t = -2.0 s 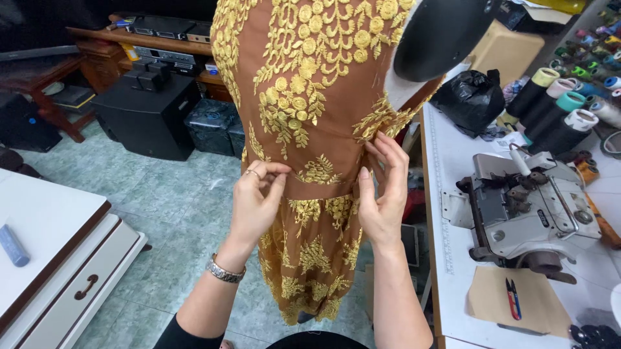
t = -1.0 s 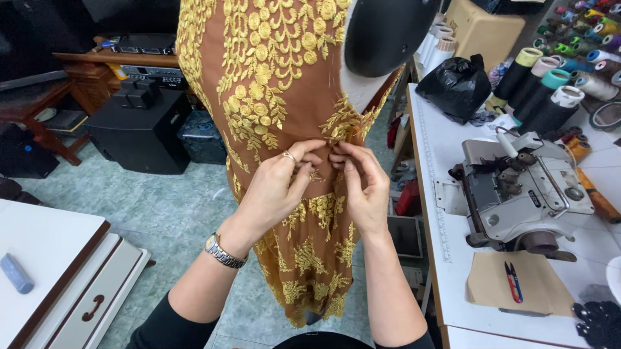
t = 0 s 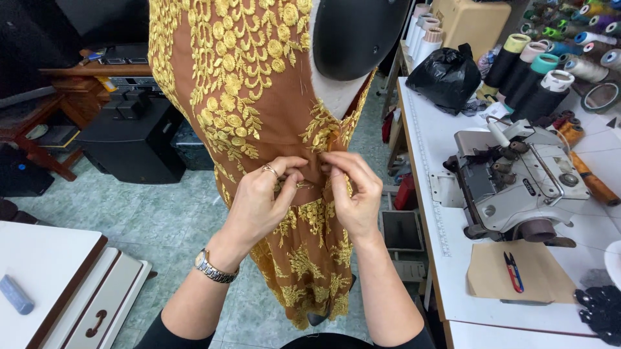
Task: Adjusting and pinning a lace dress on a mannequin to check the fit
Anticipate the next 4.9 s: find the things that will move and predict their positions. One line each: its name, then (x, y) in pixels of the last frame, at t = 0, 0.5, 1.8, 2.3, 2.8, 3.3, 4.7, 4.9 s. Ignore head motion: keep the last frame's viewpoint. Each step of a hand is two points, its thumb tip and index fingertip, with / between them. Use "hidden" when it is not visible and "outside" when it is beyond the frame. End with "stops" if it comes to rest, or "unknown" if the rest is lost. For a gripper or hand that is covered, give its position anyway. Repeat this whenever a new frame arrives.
brown dress with gold lace: (281, 136) (282, 136) (273, 155) (277, 156) (279, 156) (279, 152) (269, 138) (271, 137)
left hand: (293, 176)/(307, 163) (293, 178)/(308, 155) (259, 212)/(245, 199) (262, 214)/(253, 216) (261, 216)/(252, 218) (260, 216)/(252, 218) (290, 157)/(295, 160) (292, 160)/(300, 160)
right hand: (338, 165)/(325, 154) (341, 160)/(346, 149) (294, 194)/(276, 188) (315, 160)/(295, 149) (319, 154)/(298, 146) (300, 179)/(283, 160) (292, 200)/(283, 197) (288, 195)/(276, 187)

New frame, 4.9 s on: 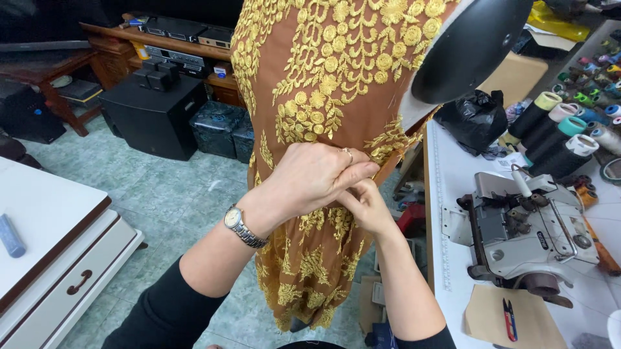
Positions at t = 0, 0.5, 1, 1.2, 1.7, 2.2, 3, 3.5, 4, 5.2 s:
brown dress with gold lace: (322, 138) (319, 147) (319, 151) (319, 150) (323, 151) (330, 153) (336, 137) stops
left hand: (374, 164)/(364, 165) (308, 197)/(292, 194) (296, 197)/(288, 200) (297, 198)/(288, 200) (296, 198)/(287, 199) (296, 199)/(288, 199) (212, 155)/(211, 160) (216, 111)/(218, 116) (239, 54)/(246, 52) (226, 20)/(223, 7)
right hand: (332, 196)/(322, 186) (345, 169)/(326, 157) (375, 160)/(360, 145) (374, 160)/(361, 146) (363, 167)/(351, 155) (359, 171)/(352, 157) (209, 130)/(212, 120) (214, 108)/(220, 100) (234, 94)/(239, 89) (198, 79)/(209, 75)

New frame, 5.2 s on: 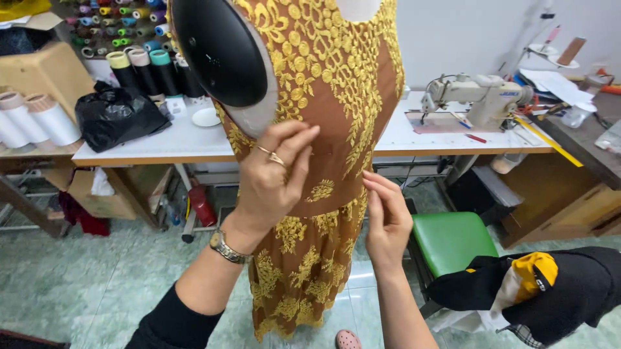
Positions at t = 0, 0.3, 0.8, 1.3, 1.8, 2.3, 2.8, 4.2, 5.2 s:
brown dress with gold lace: (320, 165) (320, 165) (320, 165) (317, 177) (318, 177) (321, 177) (323, 179) (325, 154) (313, 168)
left hand: (309, 148)/(320, 131) (309, 133)/(321, 112) (265, 80)/(270, 69) (254, 46)/outside (259, 45)/outside (276, 32)/outside (305, 36)/(298, 41) (318, 200)/(340, 185) (337, 254)/(356, 241)
right hand: (374, 191)/(365, 180) (366, 161)/(360, 143) (358, 143)/(348, 126) (360, 142)/(348, 129) (363, 139)/(350, 130) (365, 136)/(353, 127) (366, 134)/(354, 126) (377, 167)/(358, 172) (375, 179)/(355, 183)

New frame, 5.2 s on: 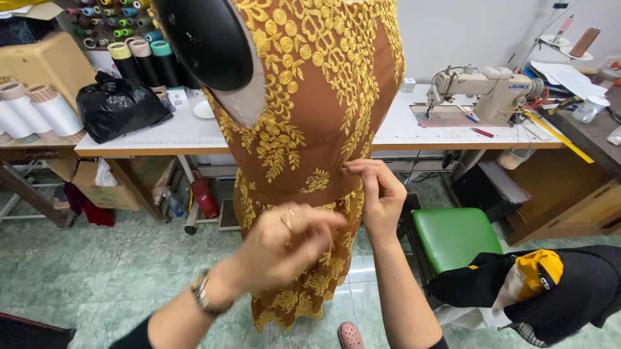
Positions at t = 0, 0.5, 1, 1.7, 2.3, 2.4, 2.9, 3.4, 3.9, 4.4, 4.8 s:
brown dress with gold lace: (306, 155) (295, 159) (296, 161) (328, 161) (325, 161) (326, 161) (323, 162) (308, 160) (297, 162) (288, 166) (281, 168)
right hand: (370, 166)/(349, 171) (346, 170)/(335, 163) (334, 184)/(323, 176) (360, 166)/(349, 160) (356, 152)/(349, 140) (356, 152)/(349, 140) (348, 152)/(339, 139) (340, 156)/(333, 138) (340, 154)/(332, 139) (329, 167)/(319, 156) (306, 176)/(295, 169)

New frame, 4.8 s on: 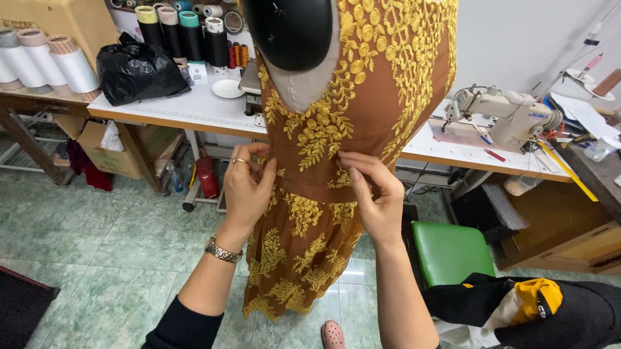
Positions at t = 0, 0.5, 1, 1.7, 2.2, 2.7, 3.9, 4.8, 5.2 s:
brown dress with gold lace: (320, 157) (318, 156) (319, 154) (322, 153) (326, 155) (342, 143) (354, 151) (368, 162) (369, 163)
left hand: (269, 159)/(265, 150) (267, 157)/(266, 150) (279, 150)/(274, 149) (276, 151)/(274, 151) (293, 162)/(297, 161) (345, 171)/(365, 145) (346, 172)/(363, 157) (368, 141)/(368, 134) (369, 139)/(369, 138)
right hand: (352, 168)/(341, 159) (346, 180)/(335, 180) (349, 180)/(337, 181) (355, 182)/(344, 183) (366, 184)/(354, 188) (388, 191)/(375, 194) (397, 154)/(388, 136) (397, 153)/(394, 134) (398, 152)/(398, 136)

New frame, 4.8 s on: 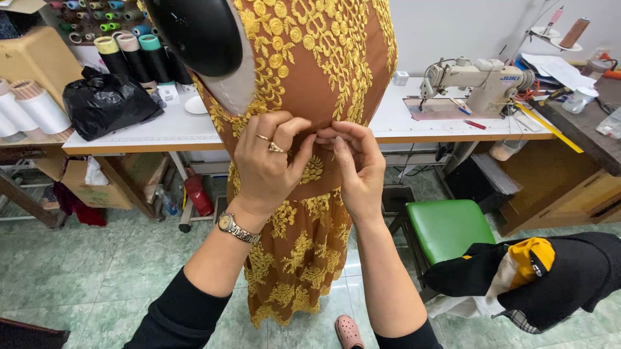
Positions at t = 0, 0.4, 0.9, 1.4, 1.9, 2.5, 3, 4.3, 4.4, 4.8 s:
brown dress with gold lace: (315, 153) (317, 154) (319, 153) (318, 152) (317, 154) (313, 153) (293, 148) stops
left hand: (311, 133)/(307, 126) (312, 130)/(310, 129) (311, 128)/(309, 130) (310, 129)/(309, 133) (309, 133)/(303, 131) (305, 133)/(302, 135) (252, 143)/(251, 143) (293, 135)/(285, 135) (289, 135)/(283, 137) (285, 135)/(281, 137)
right hand: (339, 139)/(334, 121) (342, 138)/(339, 122) (333, 135)/(339, 112) (336, 124)/(329, 116) (334, 123)/(327, 120) (327, 124)/(322, 123) (325, 124)/(320, 125) (324, 124)/(319, 124) (325, 124)/(319, 124) (321, 130)/(320, 124)

